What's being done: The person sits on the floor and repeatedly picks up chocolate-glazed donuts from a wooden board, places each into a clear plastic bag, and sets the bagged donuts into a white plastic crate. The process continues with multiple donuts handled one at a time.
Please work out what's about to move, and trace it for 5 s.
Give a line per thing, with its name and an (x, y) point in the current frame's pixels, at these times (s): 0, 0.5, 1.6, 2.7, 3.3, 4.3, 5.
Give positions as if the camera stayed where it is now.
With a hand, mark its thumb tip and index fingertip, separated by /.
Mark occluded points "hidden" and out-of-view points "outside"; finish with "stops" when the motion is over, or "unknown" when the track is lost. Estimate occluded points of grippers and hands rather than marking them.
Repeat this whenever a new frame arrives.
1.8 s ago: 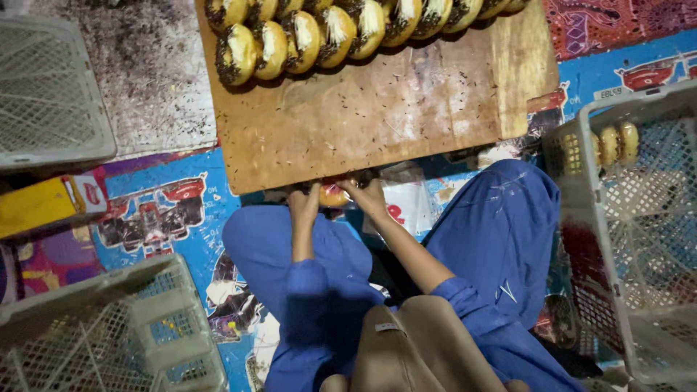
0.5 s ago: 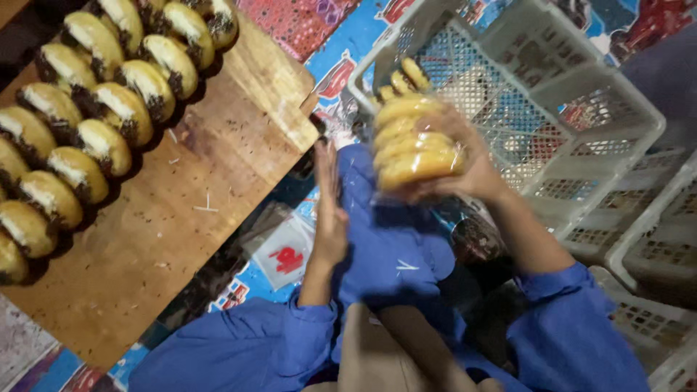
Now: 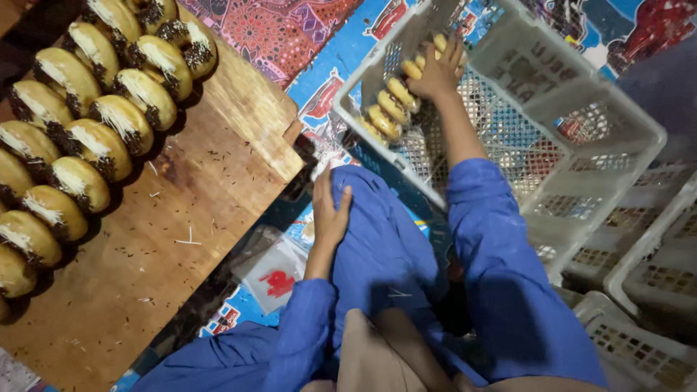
chocolate sprinkle donut: (3, 309) (3, 309) (3, 309) (3, 309) (3, 309) (3, 309) outside
clear plastic bag with red logo: hidden (277, 273) (277, 273) (259, 285) (190, 327) outside outside
left hand: (351, 190)/(333, 170) (401, 290)/(406, 254) outside (254, 290)/(234, 294) (232, 337)/(219, 316) outside outside

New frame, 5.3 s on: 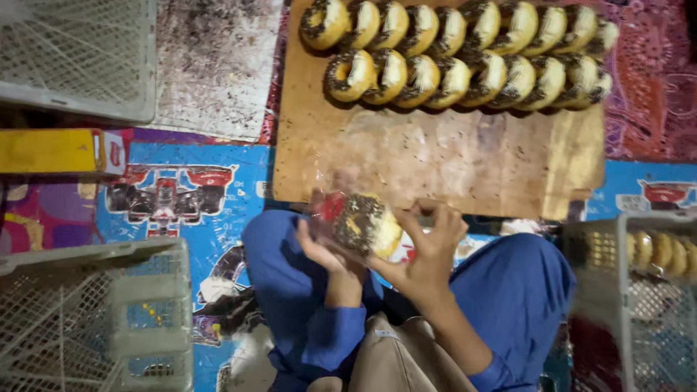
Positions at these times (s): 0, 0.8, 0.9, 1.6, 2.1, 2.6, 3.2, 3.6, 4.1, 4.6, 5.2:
chocolate sprinkle donut: (367, 226) (422, 281) (447, 337) (455, 352) (402, 262) (399, 313) (336, 250) (363, 240) (380, 215) (377, 221) (377, 221)
clear plastic bag with red logo: (340, 213) (439, 287) (461, 343) (468, 361) (408, 268) (402, 321) (337, 253) (364, 241) (381, 216) (377, 223) (377, 223)
clear plastic bag with red logo: (418, 254) (418, 254) (418, 254) (418, 254) (418, 254) (418, 254) (418, 254) (421, 252) (421, 248) (483, 254) (316, 207)
left hand: (298, 219)/(315, 184) (407, 260)/(401, 227) (414, 276)/(402, 246) (430, 311)/(420, 312) (386, 281)/(369, 245) (373, 266)/(383, 267) (311, 263)/(308, 268) (337, 236)/(331, 241) (376, 222)/(367, 215) (481, 304)/(495, 286) (280, 212)/(299, 190)
right hand: (370, 256)/(396, 212) (440, 311)/(437, 307) (446, 301)/(445, 291) (459, 322)/(454, 304) (444, 296)/(468, 250) (414, 270)/(394, 258) (365, 251)/(361, 262) (410, 244)/(416, 240) (423, 238)/(424, 230) (455, 270)/(453, 238) (307, 263)/(306, 215)

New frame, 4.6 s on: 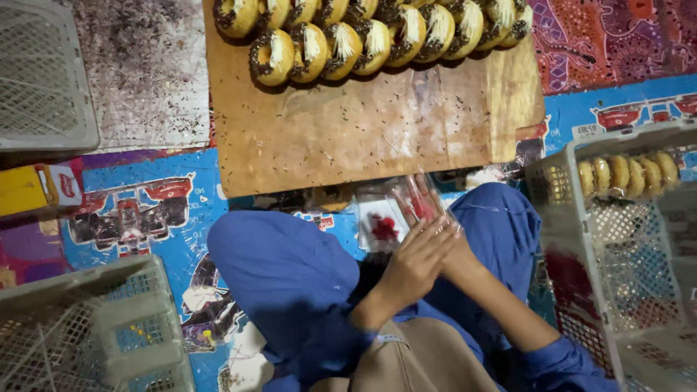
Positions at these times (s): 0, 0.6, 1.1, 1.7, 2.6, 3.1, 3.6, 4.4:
chocolate sprinkle donut: (271, 58) (271, 58) (261, 49) (315, 209) (395, 301) (395, 313) (322, 227) (328, 256)
clear plastic bag with red logo: (419, 205) (229, 188) (185, 187) (296, 206) (397, 308) (400, 326) (323, 234) (328, 258)
left hand: (437, 256)/(446, 235) (218, 207)/(235, 182) (155, 203)/(173, 184) (260, 220)/(270, 180) (361, 259)/(373, 246) (377, 287)/(369, 289) (302, 252)/(285, 217) (290, 225)/(296, 231)
right hand: (408, 228)/(397, 197) (250, 251)/(241, 204) (262, 84)/(278, 17) (312, 240)/(326, 188) (382, 270)/(377, 252) (395, 298)/(376, 279) (430, 245)/(432, 200) (344, 207)/(337, 213)

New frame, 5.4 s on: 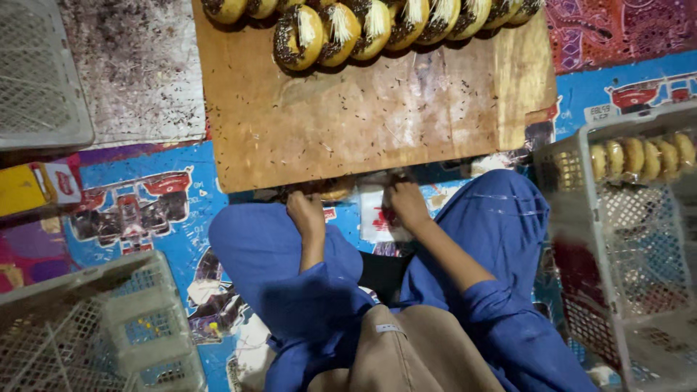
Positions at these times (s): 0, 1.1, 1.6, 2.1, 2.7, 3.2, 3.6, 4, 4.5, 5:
chocolate sprinkle donut: (297, 38) (297, 38) (290, 38) (336, 217) (339, 265) (326, 292) (343, 256) (402, 335) (385, 309) (348, 265)
clear plastic bag with red logo: (382, 213) (340, 209) (209, 197) (270, 188) (316, 262) (319, 326) (340, 285) (404, 345) (390, 312) (350, 274)
left hand: (318, 191)/(309, 197) (321, 223)/(324, 189) (189, 213)/(206, 193) (241, 206)/(265, 167) (281, 237)/(295, 197) (320, 282)/(339, 207) (335, 246)/(360, 207) (378, 273)/(377, 275) (366, 278)/(365, 273) (345, 310)/(297, 271)
right hand: (395, 198)/(394, 193) (350, 246)/(339, 201) (309, 73)/outside (351, 243)/(379, 197) (347, 281)/(366, 233) (339, 287)/(360, 237) (372, 297)/(364, 302) (378, 274)/(378, 258) (415, 254)/(408, 239) (360, 285)/(363, 249)

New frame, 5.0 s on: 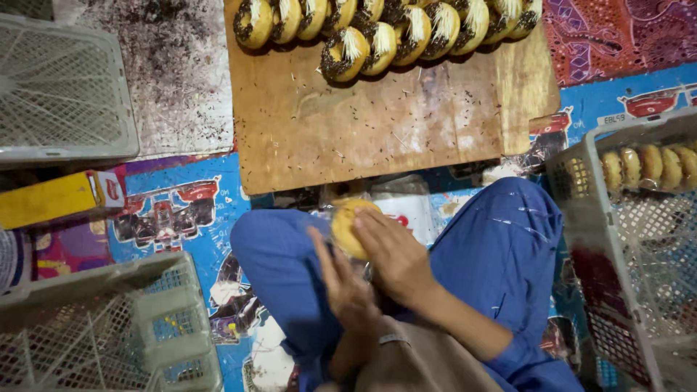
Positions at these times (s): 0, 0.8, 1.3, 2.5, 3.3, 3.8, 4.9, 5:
chocolate sprinkle donut: (355, 228) (345, 256) (308, 250) (354, 183) (349, 190) stops
chocolate sprinkle donut: (345, 54) (345, 54) (345, 54) (345, 54) (345, 54) (344, 51) (405, 156) (414, 135)
clear plastic bag with red logo: (355, 230) (346, 257) (310, 252) (353, 185) (349, 191) stops
clear plastic bag with red logo: (404, 216) (404, 216) (404, 216) (401, 206) (360, 185) (244, 184) (303, 210) (302, 213)
left hand: (354, 275)/(311, 240) (305, 224)/(308, 225) (290, 265)/(291, 269) (374, 190)/(354, 177) (328, 203)/(349, 159) (219, 199)/(239, 178) (268, 209)/(292, 184) (267, 210)/(294, 187)
right hand: (371, 262)/(372, 223) (365, 203)/(358, 209) (335, 250)/(341, 255) (408, 210)/(409, 204) (356, 241)/(345, 196) (355, 75)/(344, 10) (396, 168)/(429, 123) (405, 147)/(435, 106)

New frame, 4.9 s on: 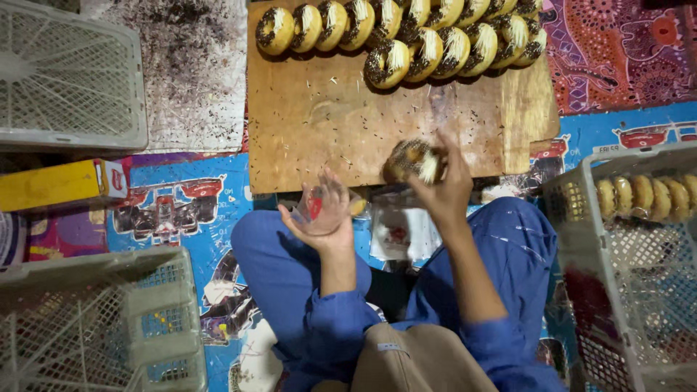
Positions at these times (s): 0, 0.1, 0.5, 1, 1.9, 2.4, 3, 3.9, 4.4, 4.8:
chocolate sprinkle donut: (415, 163) (424, 145) (423, 141) (423, 141) (423, 141) (428, 136) (357, 202) (408, 292) (332, 243) (379, 215)
clear plastic bag with red logo: (319, 205) (318, 207) (329, 208) (337, 211) (367, 207) (321, 193) (352, 201) (410, 290) (332, 243) (378, 218)
left hand: (278, 209)/(304, 186) (277, 210)/(305, 189) (288, 210)/(313, 187) (296, 217)/(308, 190) (340, 229)/(348, 183) (283, 191)/(309, 173) (320, 207)/(336, 173) (390, 265)/(393, 270) (314, 246)/(327, 234) (385, 266)/(338, 221)
right hand: (405, 176)/(438, 134) (413, 157)/(444, 120) (359, 245)/(350, 227) (366, 240)/(357, 223) (361, 258)/(351, 222) (416, 162)/(454, 127) (368, 228)/(383, 184) (395, 269)/(377, 246) (498, 207)/(504, 204) (376, 240)/(389, 203)

